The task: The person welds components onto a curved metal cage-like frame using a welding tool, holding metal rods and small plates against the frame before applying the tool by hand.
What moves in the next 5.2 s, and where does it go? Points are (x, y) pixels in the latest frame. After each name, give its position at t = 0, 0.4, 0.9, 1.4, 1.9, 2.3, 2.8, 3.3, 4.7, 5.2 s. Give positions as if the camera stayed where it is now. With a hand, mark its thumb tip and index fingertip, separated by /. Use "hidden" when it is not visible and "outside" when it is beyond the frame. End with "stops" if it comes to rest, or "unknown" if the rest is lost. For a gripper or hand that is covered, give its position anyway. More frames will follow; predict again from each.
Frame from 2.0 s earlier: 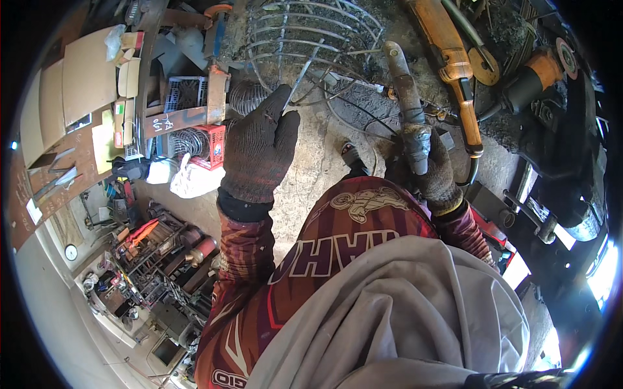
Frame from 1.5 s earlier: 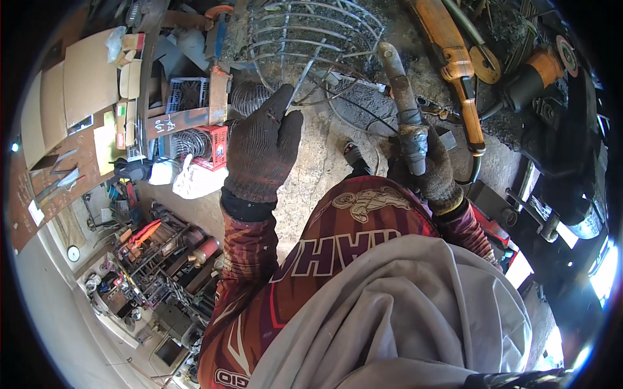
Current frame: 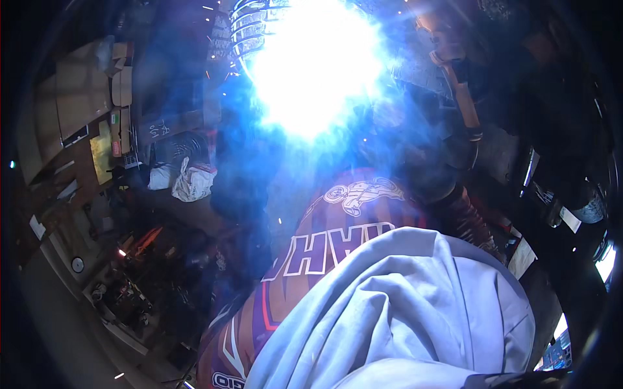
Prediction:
welding electrode holder: (390, 100) (398, 98) (383, 100) (383, 103) (395, 98) (382, 101) (379, 101) hidden (373, 104) hidden
thin metal rod: hidden (290, 65) (289, 64) (289, 64) (290, 64) (290, 64) (290, 64) hidden (278, 80) hidden
left hand: (279, 116)/(271, 92) (286, 109)/(277, 83) (282, 111)/(277, 89) (279, 112)/(271, 94) (283, 109)/(277, 86) (279, 112)/(278, 89) (277, 106)/(272, 78) (278, 109)/(271, 88) (279, 108)/(272, 99) (278, 112)/(269, 88)
right hand: (421, 126)/(395, 104) (418, 127)/(390, 96) (382, 142)/(401, 97) (388, 132)/(389, 101) (423, 106)/(395, 113) (385, 140)/(400, 97) (382, 138)/(395, 97) (400, 135)/(397, 101) (372, 144)/(385, 103) (375, 129)/(381, 99)

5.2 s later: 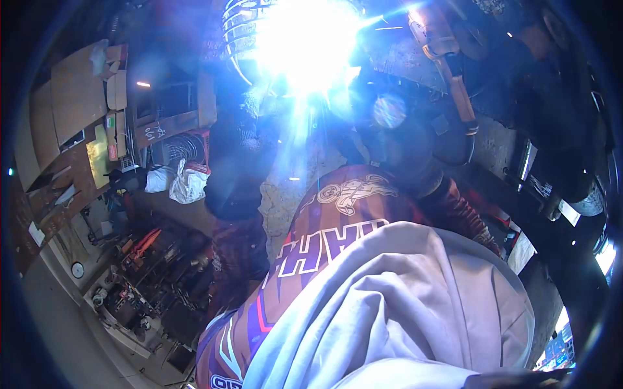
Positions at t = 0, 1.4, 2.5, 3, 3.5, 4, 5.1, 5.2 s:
welding electrode holder: hidden (568, 189) (561, 201) (551, 203) stops
thin metal rod: hidden (277, 64) (287, 60) (342, 86) (371, 72) (362, 69) (346, 66) (348, 65)
left hand: (273, 111)/(264, 87) (270, 97)/(269, 73) (280, 91)/(279, 72) (307, 134)/(310, 112) (302, 129)/(300, 113) (299, 118)/(295, 101) (293, 115)/(292, 104) (290, 118)/(289, 106)
right hand: (370, 124)/(375, 94) (514, 191)/(533, 154) (554, 177)/(562, 192) (348, 153)/(350, 120) (382, 111)/(385, 92) (367, 96)/(367, 83) (342, 81)/(345, 73) (351, 82)/(352, 75)

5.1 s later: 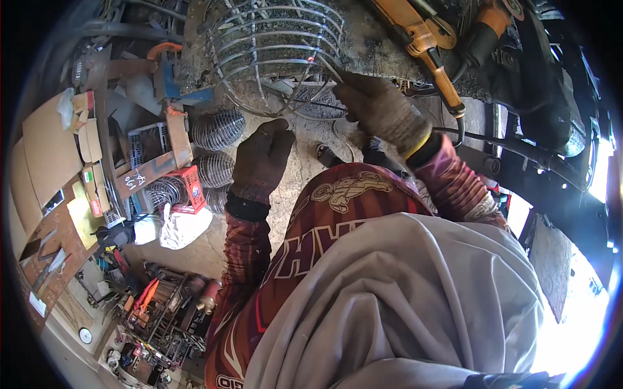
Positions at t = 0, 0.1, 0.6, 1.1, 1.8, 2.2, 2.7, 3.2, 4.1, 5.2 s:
welding electrode holder: (545, 160) (545, 160) (545, 160) (545, 160) (545, 160) (545, 160) (545, 160) (545, 160) (552, 157) (278, 266)
thin metal rod: (335, 75) (335, 73) (340, 77) (338, 85) (338, 92) (357, 97) (340, 108) (260, 115) (284, 155) (317, 158)
left hand: (287, 134)/(282, 123) (284, 137)/(280, 126) (293, 141)/(286, 133) (305, 144)/(299, 133) (321, 143)/(316, 130) (319, 154)/(314, 142) (356, 130)/(352, 114) (285, 141)/(285, 132) (285, 175)/(286, 171) (339, 227)/(341, 200)
right hand: (336, 90)/(333, 82) (344, 89)/(339, 83) (348, 96)/(345, 81) (337, 103)/(337, 87) (341, 119)/(339, 101) (376, 124)/(367, 114) (367, 139)/(354, 131) (370, 156)/(363, 130) (517, 123)/(518, 131) (330, 234)/(333, 207)

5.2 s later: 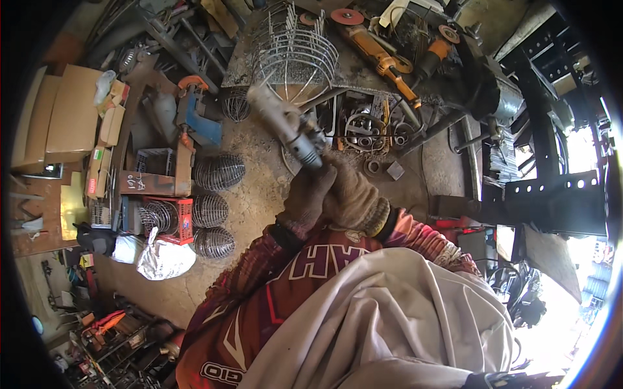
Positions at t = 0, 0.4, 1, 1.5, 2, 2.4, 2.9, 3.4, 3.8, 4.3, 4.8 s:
welding electrode holder: (286, 126) (261, 166) (207, 111) (219, 97) (183, 91) (211, 64) (199, 48) (185, 67) (186, 63) (193, 55) (192, 53)
thin metal rod: (312, 157) (335, 138) (273, 118) (289, 100) (296, 131) (288, 99) (236, 102) (224, 123) (225, 118) stops
left hand: (331, 170)/(332, 160) (297, 190)/(307, 177) (243, 154)/(254, 148) (243, 151)/(254, 148) (216, 123)/(221, 110) (241, 107)/(245, 97) (226, 97)/(236, 86) (215, 104)/(228, 94) (217, 102)/(226, 92) (221, 97)/(231, 85) (223, 96)/(232, 84)
right hand: (321, 189)/(326, 154) (333, 159)/(318, 162) (265, 136)/(269, 119) (278, 109)/(275, 114) (297, 154)/(296, 152) (288, 124)/(299, 116) (238, 119)/(252, 104) (266, 93)/(255, 52) (265, 91)/(255, 54) (264, 93)/(256, 56) (244, 90)/(244, 52)

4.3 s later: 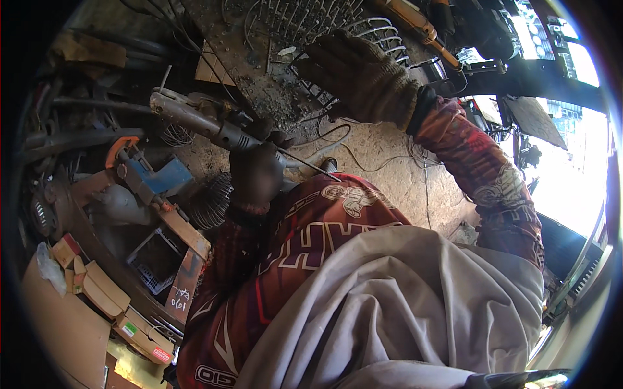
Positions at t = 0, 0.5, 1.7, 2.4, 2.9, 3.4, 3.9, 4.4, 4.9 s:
welding electrode holder: (210, 127) (217, 123) (273, 105) (275, 108) (271, 109) (265, 107) (273, 116) (274, 140) (291, 137)
thin metal rod: (308, 163) (319, 168) (399, 110) (375, 109) stops
left hand: (271, 149)/(264, 123) (283, 148)/(276, 122) (325, 145)/(319, 121) (329, 142)/(319, 122) (324, 148)/(319, 126) (316, 153)/(311, 133) (300, 164)/(290, 150) (307, 180)/(292, 172) (313, 173)/(296, 159)
right hand: (335, 112)/(301, 65) (331, 127)/(314, 73) (421, 149)/(425, 130) (394, 141)/(397, 119) (390, 138)/(399, 119) (388, 146)/(397, 129) (389, 142)/(396, 127) (386, 138)/(390, 121) (391, 134)/(396, 119)

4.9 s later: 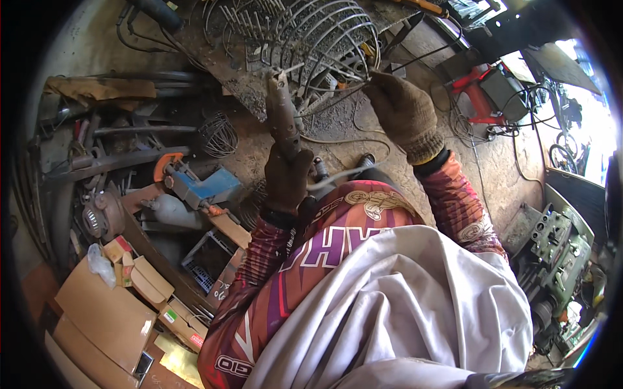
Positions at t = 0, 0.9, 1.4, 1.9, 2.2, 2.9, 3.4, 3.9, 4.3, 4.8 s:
welding electrode holder: (283, 122) (255, 113) (233, 126) (240, 129) (246, 117) (244, 115) (245, 114) (253, 122) (252, 128) (264, 126)
thin metal rod: (344, 73) (341, 70) (330, 71) (328, 69) (325, 68) (335, 69) stops
left hand: (308, 150)/(296, 141) (287, 142)/(284, 143) (262, 144)/(266, 138) (271, 148)/(275, 141) (280, 135)/(276, 126) (280, 137)/(275, 128) (282, 136)/(277, 124) (292, 152)/(282, 146) (288, 161)/(279, 154) (291, 161)/(283, 151)
right hand: (368, 93)/(370, 77) (364, 96)/(364, 82) (363, 107)/(350, 90) (363, 110)/(353, 91) (360, 120)/(349, 84) (360, 113)/(360, 86) (361, 109)/(358, 84) (363, 105)/(363, 82) (359, 107)/(362, 85) (364, 104)/(366, 84)

